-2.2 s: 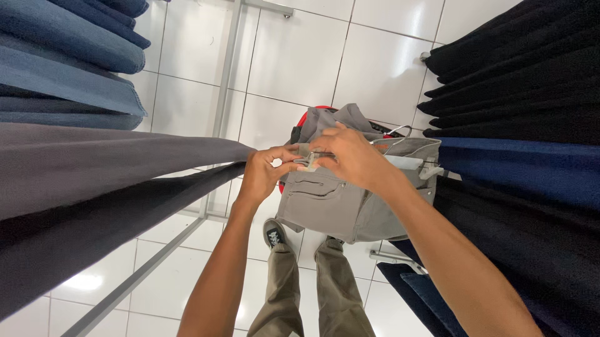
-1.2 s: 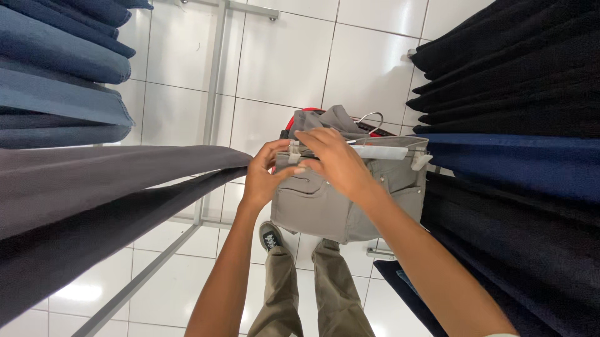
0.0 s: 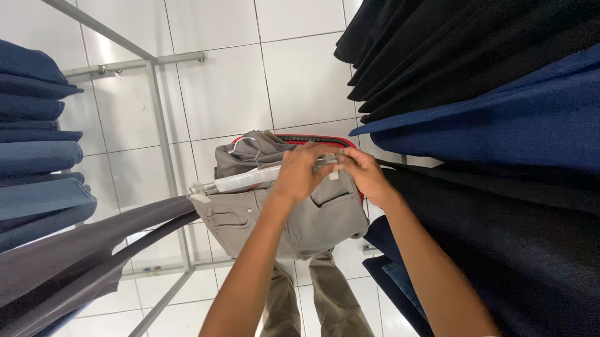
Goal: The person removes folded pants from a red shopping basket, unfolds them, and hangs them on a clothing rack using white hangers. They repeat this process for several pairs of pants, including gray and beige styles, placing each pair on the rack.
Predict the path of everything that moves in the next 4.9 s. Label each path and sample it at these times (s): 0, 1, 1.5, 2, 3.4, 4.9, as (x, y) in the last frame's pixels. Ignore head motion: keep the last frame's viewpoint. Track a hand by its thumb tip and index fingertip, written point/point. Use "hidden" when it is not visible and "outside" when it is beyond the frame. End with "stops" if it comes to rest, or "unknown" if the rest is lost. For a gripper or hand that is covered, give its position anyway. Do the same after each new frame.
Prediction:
gray pants: (292, 215) (298, 216) (295, 217) (294, 214) (296, 241) outside
white clip hanger: (267, 175) (258, 170) (261, 170) (260, 170) (289, 205) outside
left hand: (339, 167)/(340, 152) (341, 144)/(334, 136) (345, 155)/(338, 144) (344, 157)/(338, 144) (224, 244)/(229, 227) outside
right hand: (336, 160)/(329, 156) (340, 163)/(338, 163) (341, 161)/(345, 166) (338, 161)/(338, 154) (349, 200)/(341, 184) outside

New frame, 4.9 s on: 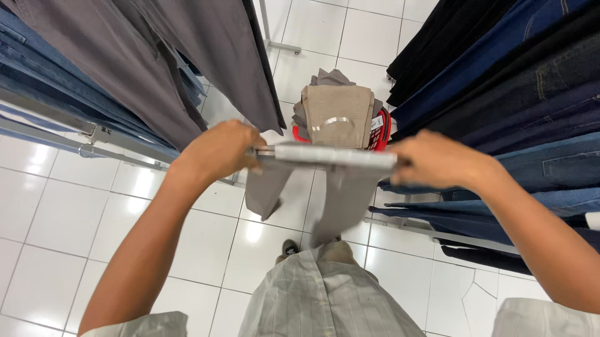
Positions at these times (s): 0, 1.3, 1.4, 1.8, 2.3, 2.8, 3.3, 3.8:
gray pants: (337, 187) (374, 184) (374, 178) (382, 174) (349, 171) (256, 116) outside (104, 3)
white clip hanger: (333, 156) (347, 142) (357, 129) (368, 137) (342, 132) (260, 57) outside outside
left hand: (254, 168)/(260, 152) (242, 182)/(237, 147) (244, 181)/(239, 147) (256, 179)/(252, 147) (288, 162)/(281, 153) (179, 107)/(149, 82) (124, 90)/(93, 58) (133, 96)/(111, 69)
right hand: (391, 177)/(386, 171) (363, 155)/(378, 163) (376, 143)/(389, 157) (387, 145)/(408, 156) (360, 138)/(366, 127) (283, 52)/(288, 57) outside outside

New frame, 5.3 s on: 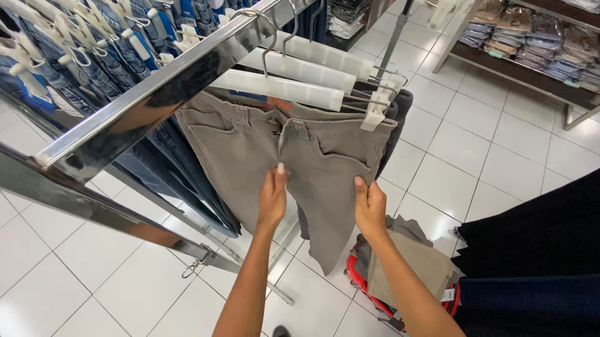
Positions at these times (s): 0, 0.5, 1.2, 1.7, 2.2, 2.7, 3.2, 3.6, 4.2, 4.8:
gray pants: (295, 168) (288, 163) (287, 154) (290, 178) (296, 185) (288, 184) (294, 190) (296, 182) (299, 181) (303, 193)
left hand: (279, 167)/(284, 171) (282, 186)/(285, 201) (284, 205)/(276, 221) (275, 204)/(276, 217) (280, 216)/(284, 221) (298, 224)/(301, 233) (288, 232)/(291, 238) (295, 238)/(298, 240) (305, 245)/(305, 254) (300, 261)/(298, 269)
right hand: (363, 181)/(357, 196) (348, 210)/(359, 227) (348, 215)/(351, 234) (344, 207)/(345, 224) (342, 211)/(345, 226) (307, 230)/(314, 241) (328, 228)/(330, 242) (322, 235)/(330, 246) (310, 247)/(316, 259) (309, 258)/(313, 262)

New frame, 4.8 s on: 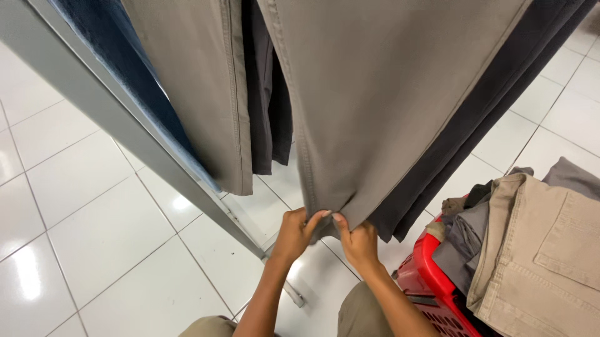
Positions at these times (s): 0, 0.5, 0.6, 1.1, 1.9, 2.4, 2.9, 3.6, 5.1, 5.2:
gray pants: (347, 84) (352, 95) (357, 99) (371, 111) (381, 116) (370, 117) (382, 127) (377, 136) (364, 3) (381, 14)
left hand: (324, 212)/(316, 227) (314, 216)/(316, 229) (318, 219)/(321, 234) (321, 208)/(330, 227) (330, 219)/(328, 249) (324, 242)/(336, 264) (330, 227)/(342, 252) (338, 235)/(329, 265) (202, 74)/(191, 68) (217, 76)/(204, 71)
right hand: (340, 215)/(345, 227) (361, 219)/(367, 239) (366, 225)/(368, 249) (387, 221)/(382, 233) (411, 221)/(416, 255) (387, 245)/(389, 272) (407, 242)/(394, 257) (409, 249)/(412, 277) (298, 82)/(304, 110) (322, 92)/(322, 116)

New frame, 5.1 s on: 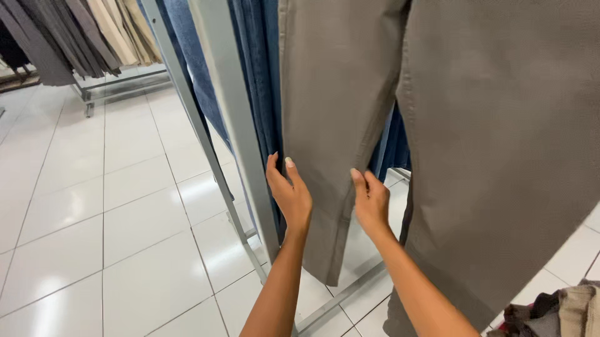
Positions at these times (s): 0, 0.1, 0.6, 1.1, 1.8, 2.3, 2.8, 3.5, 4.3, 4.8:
gray pants: (417, 122) (431, 130) (434, 111) (431, 105) (384, 141) (391, 153) (384, 176) (352, 181) (335, 198) (345, 199)
left hand: (288, 163)/(277, 157) (298, 166)/(285, 160) (326, 160)/(329, 185) (318, 171)/(332, 209) (330, 233)/(343, 274) (327, 273)/(340, 306) (318, 257)/(334, 301) (326, 300)/outside (323, 329)/outside (328, 311)/outside
right hand: (357, 174)/(360, 197) (377, 184)/(376, 204) (412, 164)/(407, 183) (451, 163)/(434, 205) (404, 242)/(395, 280) (417, 270)/(415, 299) (429, 259)/(432, 304) (383, 300)/outside (372, 325)/outside (403, 287)/(399, 317)

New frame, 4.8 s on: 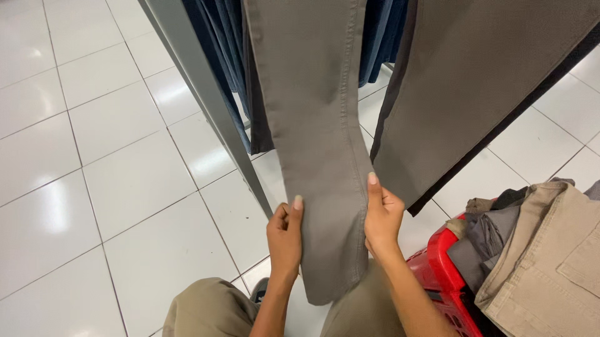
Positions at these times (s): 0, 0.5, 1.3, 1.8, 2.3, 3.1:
gray pants: (323, 89) (309, 90) (296, 93) (303, 99) (307, 99) (304, 108)
left hand: (299, 200)/(300, 225) (297, 215)/(305, 222) (277, 211)/(285, 223) (290, 199)/(302, 224) (293, 225)/(303, 253) (308, 226)/(314, 248)
right hand: (374, 180)/(365, 206) (340, 214)/(350, 239) (342, 208)/(354, 234) (372, 196)/(369, 229) (359, 213)/(363, 244) (336, 226)/(338, 230)

